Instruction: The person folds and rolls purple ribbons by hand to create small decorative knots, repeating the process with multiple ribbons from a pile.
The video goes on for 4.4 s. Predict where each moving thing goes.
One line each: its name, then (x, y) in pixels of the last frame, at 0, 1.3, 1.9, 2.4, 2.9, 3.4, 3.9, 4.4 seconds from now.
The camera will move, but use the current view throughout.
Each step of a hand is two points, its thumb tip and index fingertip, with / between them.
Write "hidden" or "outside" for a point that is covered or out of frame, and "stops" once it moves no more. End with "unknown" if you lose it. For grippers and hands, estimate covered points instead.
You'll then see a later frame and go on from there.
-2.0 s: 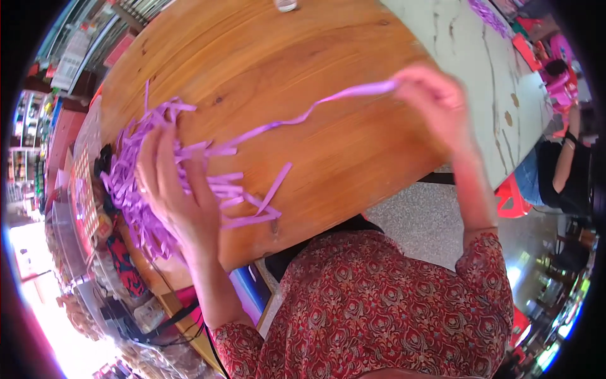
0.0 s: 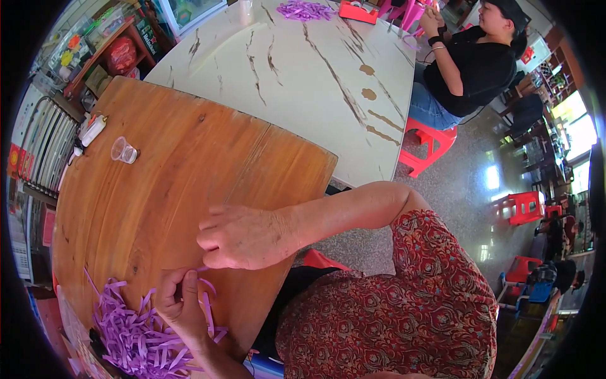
purple ribbon with a bead: (203, 270) (193, 282) (202, 282) (199, 282) (198, 277) (188, 276) (194, 271) (198, 271)
left hand: (192, 272)/(194, 273) (180, 259)/(174, 255) (183, 262)/(180, 261) (175, 267)/(179, 261) (181, 258)/(182, 252) (164, 263)/(169, 260) (164, 273)/(167, 270) (170, 264)/(171, 265)
right hand: (225, 264)/(226, 254) (210, 265)/(193, 266) (193, 254)/(173, 259) (189, 245)/(172, 243) (182, 246)/(166, 244) (179, 255)/(172, 250) (171, 257)/(168, 256) (127, 153)/(122, 139)

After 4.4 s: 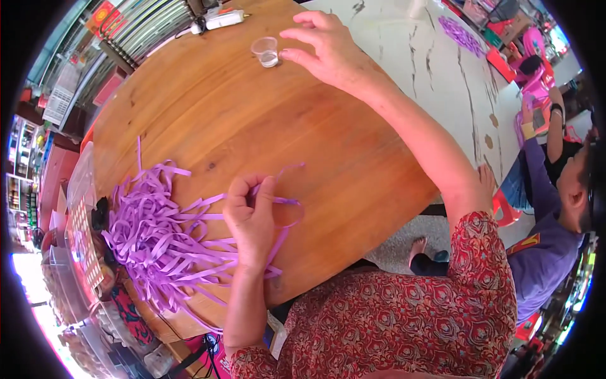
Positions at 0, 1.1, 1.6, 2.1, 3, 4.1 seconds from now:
left hand: (266, 179)/(265, 180) (257, 179)/(258, 182) (244, 184)/(246, 179) (255, 176)/(253, 174) (277, 179)/(273, 169) (275, 173)/(276, 170)
right hand: (289, 53)/(291, 38) (259, 56)/(267, 52) (274, 183)/(265, 178) (297, 163)/(287, 158) (293, 171)/(276, 164) (291, 181)/(281, 171)

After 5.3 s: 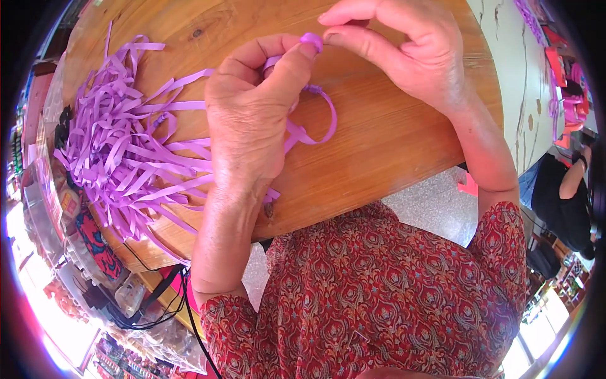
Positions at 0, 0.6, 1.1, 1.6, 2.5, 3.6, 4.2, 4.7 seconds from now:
purple ribbon with a bead: (315, 90) (326, 87) (326, 84) (333, 88) (327, 82) (309, 125) (323, 32) (352, 27)
left hand: (316, 44)/(310, 45) (310, 46)/(309, 35) (307, 53)/(308, 40) (319, 69)/(317, 49) (307, 66)/(302, 50) (141, 51)/(175, 14) (79, 105)/(66, 107) (244, 49)/(245, 49)
right hand: (344, 35)/(348, 14) (345, 32)/(330, 36) (343, 50)/(336, 30) (358, 55)/(359, 45) (363, 30)/(351, 23) (312, 153)/(278, 113) (425, 48)/(414, 36) (439, 42)/(432, 23)

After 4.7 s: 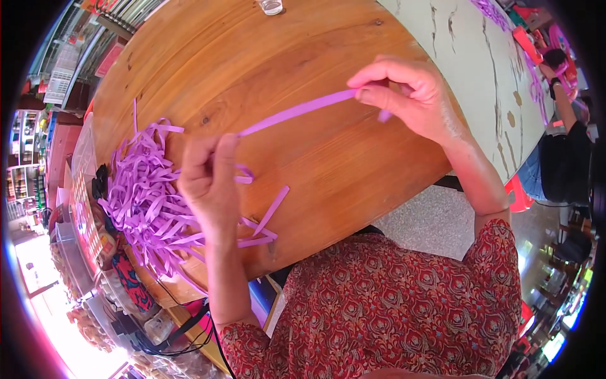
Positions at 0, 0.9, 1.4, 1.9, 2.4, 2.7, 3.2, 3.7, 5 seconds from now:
purple ribbon with a bead: (294, 112) (228, 159) (226, 159) (229, 159) stops
left hand: (233, 140)/(234, 139) (302, 128)/(303, 126) (309, 132)/(307, 127) (305, 126)/(297, 112) (310, 129)/(310, 117) (315, 129)/(311, 116) (313, 130)/(310, 127) (315, 126)/(312, 125) (305, 130)/(306, 123)
right hand: (361, 97)/(350, 86) (344, 119)/(329, 94) (342, 123)/(333, 114) (339, 133)/(322, 124) (330, 122)/(311, 105) (327, 123)/(310, 111) (323, 134)/(320, 120) (328, 130)/(325, 119) (332, 128)/(315, 118)

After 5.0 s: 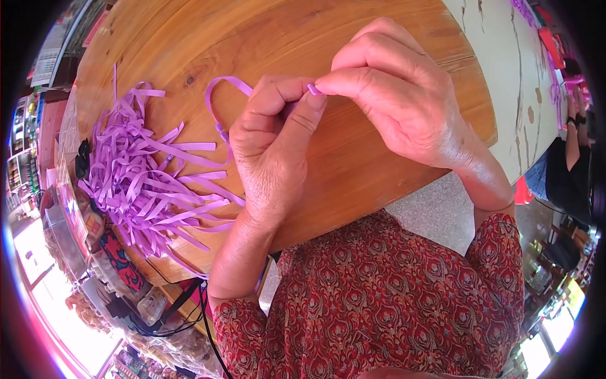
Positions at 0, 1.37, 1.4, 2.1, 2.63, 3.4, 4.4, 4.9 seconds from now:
left hand: (316, 95)/(318, 86) (312, 87)/(305, 80) (312, 88)/(305, 80) (307, 90)/(299, 85) (313, 100)/(299, 90) (299, 100)/(296, 85) (298, 100)/(298, 81) (295, 91)/(298, 76)
right hand: (351, 95)/(332, 81) (322, 82)/(329, 73) (323, 82)/(329, 73) (321, 76)/(317, 80) (329, 76)/(322, 88) (325, 81)/(319, 80) (328, 88)/(323, 79) (327, 82)/(324, 70)

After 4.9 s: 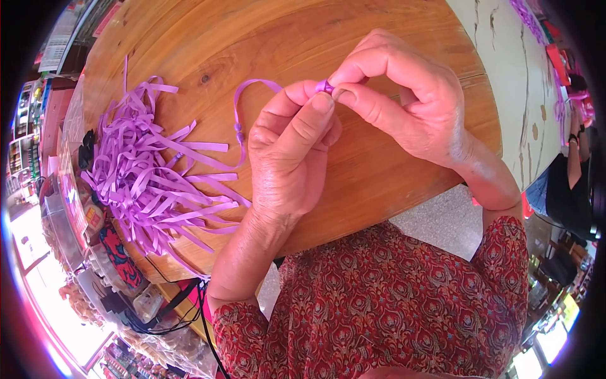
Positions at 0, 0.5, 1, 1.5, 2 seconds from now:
left hand: (317, 99)/(321, 84) (318, 108)/(320, 91) (330, 105)/(331, 89) (319, 106)/(334, 93) (321, 100)/(327, 87)
right hand: (349, 93)/(348, 81) (354, 94)/(349, 86) (357, 102)/(356, 90) (358, 82)/(348, 84) (368, 84)/(361, 66)

